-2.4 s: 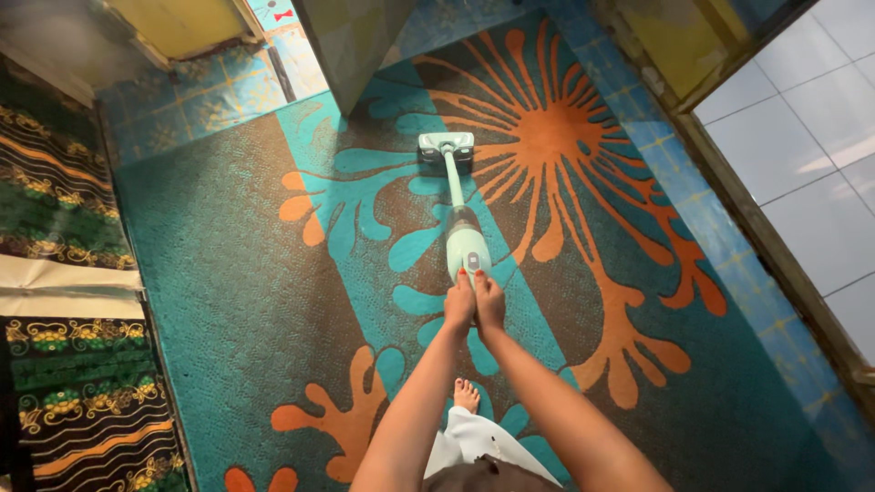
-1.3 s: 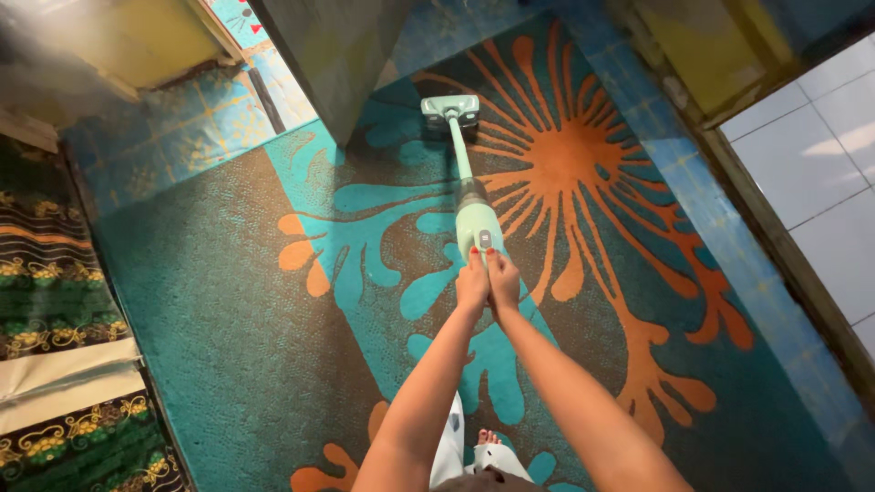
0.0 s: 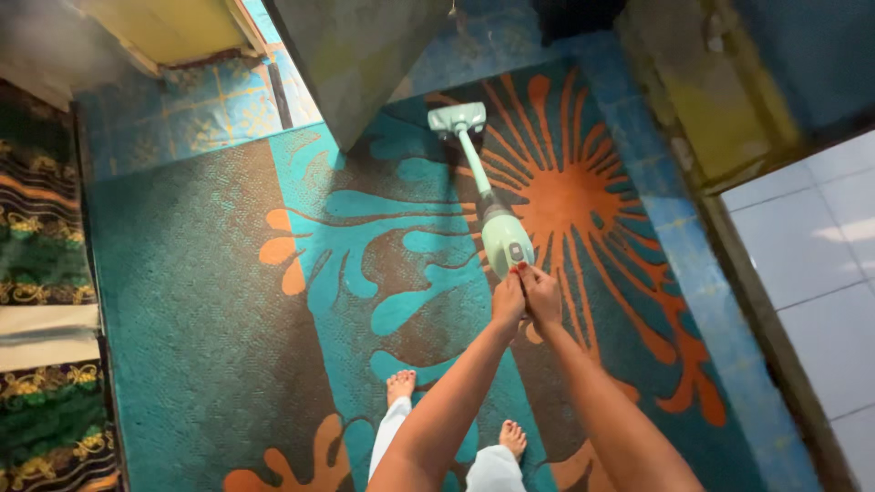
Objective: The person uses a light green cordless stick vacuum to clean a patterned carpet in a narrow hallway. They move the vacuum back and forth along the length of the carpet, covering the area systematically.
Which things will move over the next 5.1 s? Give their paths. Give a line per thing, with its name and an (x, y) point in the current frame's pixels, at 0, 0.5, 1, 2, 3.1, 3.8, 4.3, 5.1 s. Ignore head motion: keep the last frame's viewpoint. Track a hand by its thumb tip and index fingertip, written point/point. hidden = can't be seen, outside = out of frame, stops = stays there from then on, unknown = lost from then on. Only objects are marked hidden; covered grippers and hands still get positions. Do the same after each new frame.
light green cordless stick vacuum: (496, 215) (567, 302) (552, 315) (476, 237) (581, 363) outside outside outside
left hand: (511, 270)/(526, 283) (597, 340)/(603, 338) (583, 358)/(587, 359) (499, 286)/(506, 294) (615, 405)/(616, 409) outside outside outside
right hand: (524, 265)/(515, 276) (616, 342)/(600, 350) (603, 361)/(589, 371) (515, 285)/(505, 297) (644, 420)/(632, 420) outside outside outside

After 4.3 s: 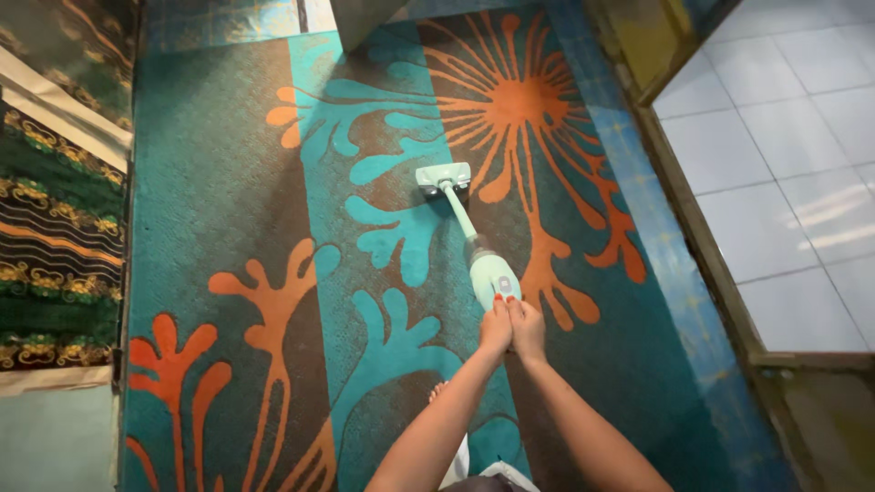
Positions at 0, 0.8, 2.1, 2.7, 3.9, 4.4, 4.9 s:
light green cordless stick vacuum: (481, 254) (491, 326) (446, 214) (441, 139) (454, 48) (468, 33) (490, 12)
left hand: (497, 297)/(508, 314) (492, 363)/(494, 379) (440, 248)/(445, 270) (435, 176)/(439, 196) (444, 78)/(450, 103) (458, 63)/(461, 89) (491, 52)/(495, 77)
right hand: (512, 298)/(509, 310) (508, 378)/(500, 387) (451, 258)/(444, 264) (440, 173)/(439, 181) (453, 79)/(448, 94) (467, 64)/(464, 80) (500, 34)/(495, 51)

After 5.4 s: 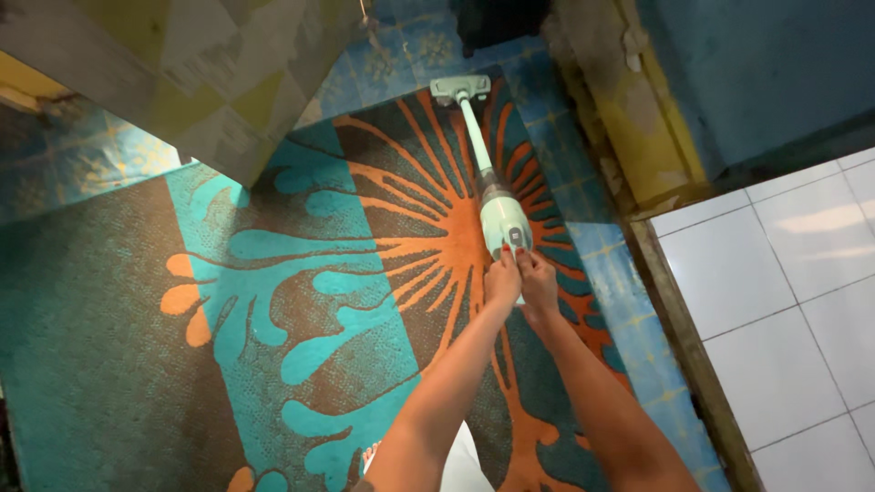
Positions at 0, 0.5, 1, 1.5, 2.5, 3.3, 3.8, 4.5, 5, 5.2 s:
light green cordless stick vacuum: (495, 195) (489, 217) (490, 195) (473, 180) (491, 262) (567, 413) outside outside (599, 471) (581, 441)
left hand: (505, 247)/(512, 266) (508, 266)/(521, 281) (508, 249)/(523, 257) (495, 226)/(507, 241) (525, 301)/(545, 324) (600, 464)/(609, 472) outside outside outside (603, 489)/(613, 480)
right hand: (520, 249)/(508, 257) (523, 267)/(511, 283) (523, 244)/(512, 257) (508, 226)/(497, 236) (540, 306)/(524, 311) (621, 471)/(607, 470) outside outside outside outside

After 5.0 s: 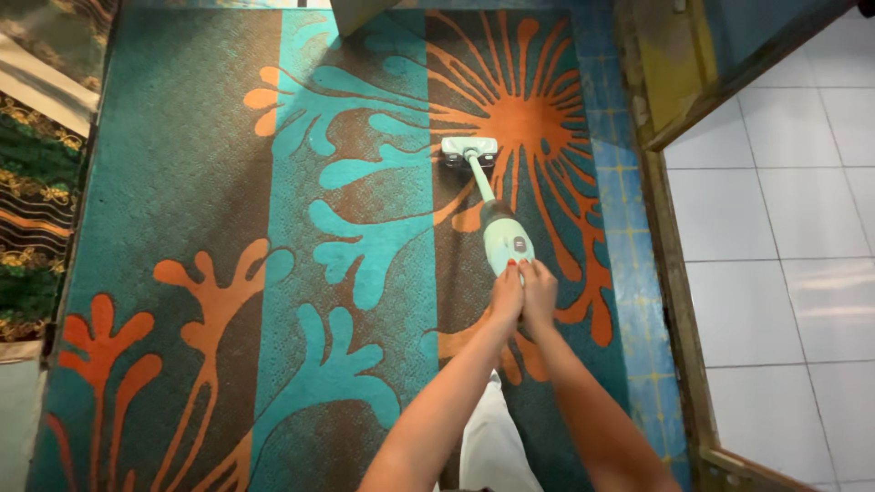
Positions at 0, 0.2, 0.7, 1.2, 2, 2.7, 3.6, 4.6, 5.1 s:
light green cordless stick vacuum: (498, 219) (494, 205) (493, 156) (492, 160) (512, 287) (530, 433) (528, 418) (586, 271) (602, 218)
left hand: (510, 263)/(523, 272) (499, 247)/(512, 259) (505, 194)/(511, 193) (496, 203)/(498, 200) (523, 318)/(535, 319) (534, 472)/(543, 469) (512, 452)/(520, 454) (574, 306)/(580, 319) (587, 255)/(590, 273)
right hand: (524, 261)/(519, 269) (521, 244)/(515, 250) (524, 190)/(522, 191) (517, 197)/(516, 178) (543, 323)/(542, 297) outside/(559, 454) (538, 486)/(545, 451) (601, 319)/(603, 298) (617, 268)/(616, 251)

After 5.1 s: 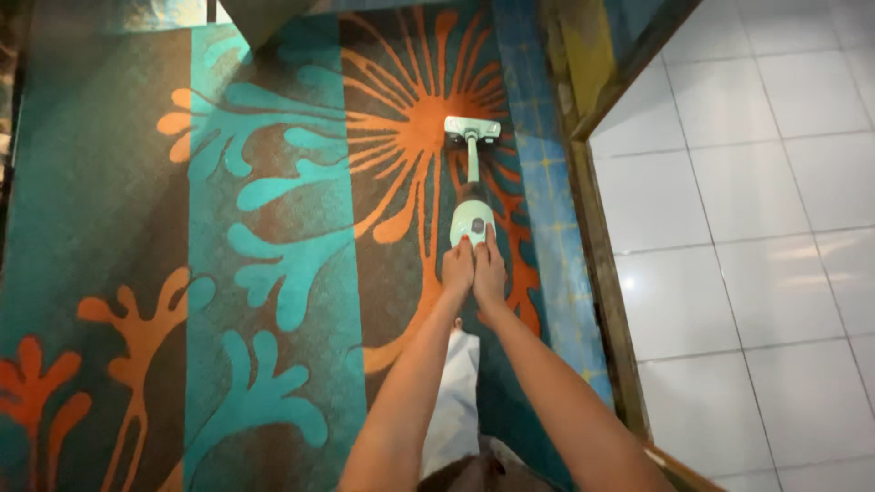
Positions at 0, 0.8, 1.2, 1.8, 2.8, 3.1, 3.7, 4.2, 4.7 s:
light green cordless stick vacuum: (473, 202) (483, 123) (491, 97) (484, 50) (506, 107) (515, 164) (612, 252) (636, 270) (598, 203)
left hand: (464, 241)/(474, 258) (489, 163)/(499, 174) (494, 137)/(505, 148) (491, 89)/(502, 103) (509, 138)/(525, 148) (520, 201)/(533, 211) (631, 288)/(634, 289) (658, 305)/(664, 309) (616, 245)/(624, 249)
right hand: (482, 251)/(488, 234) (503, 160)/(506, 146) (509, 138)/(511, 123) (506, 87)/(507, 75) (524, 136)/(528, 123) (533, 200)/(538, 186) (652, 294)/(645, 272) (680, 312)/(668, 285) (637, 244)/(629, 223)

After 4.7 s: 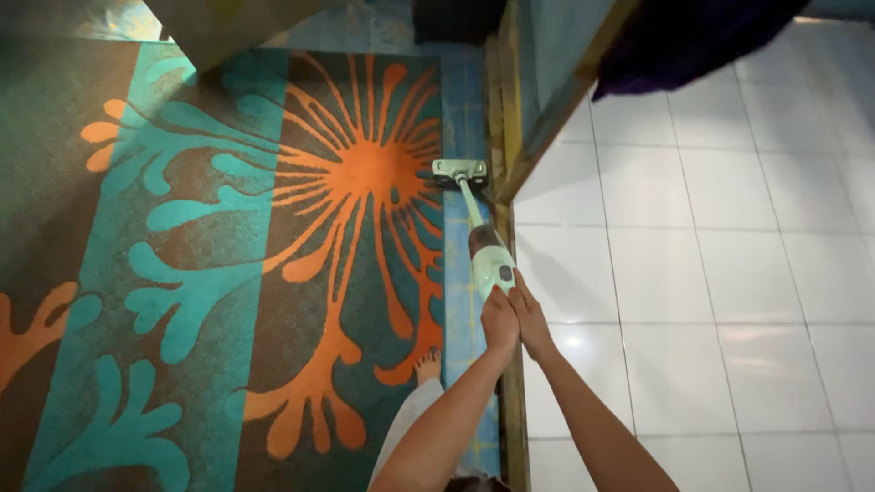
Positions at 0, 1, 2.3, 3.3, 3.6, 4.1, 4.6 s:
light green cordless stick vacuum: (485, 246) (480, 161) (445, 103) (468, 172) (475, 224) (476, 294) (475, 386)
left hand: (497, 288)/(510, 296) (489, 196)/(497, 206) (449, 138)/(461, 151) (479, 204)/(492, 217) (486, 260)/(498, 270) (487, 332)/(503, 344) (485, 433)/(504, 439)
right hand: (512, 289)/(513, 269) (503, 197)/(506, 183) (464, 141)/(468, 131) (494, 201)/(495, 192) (502, 262)/(505, 251) (508, 341)/(510, 319) (508, 446)/(513, 416)

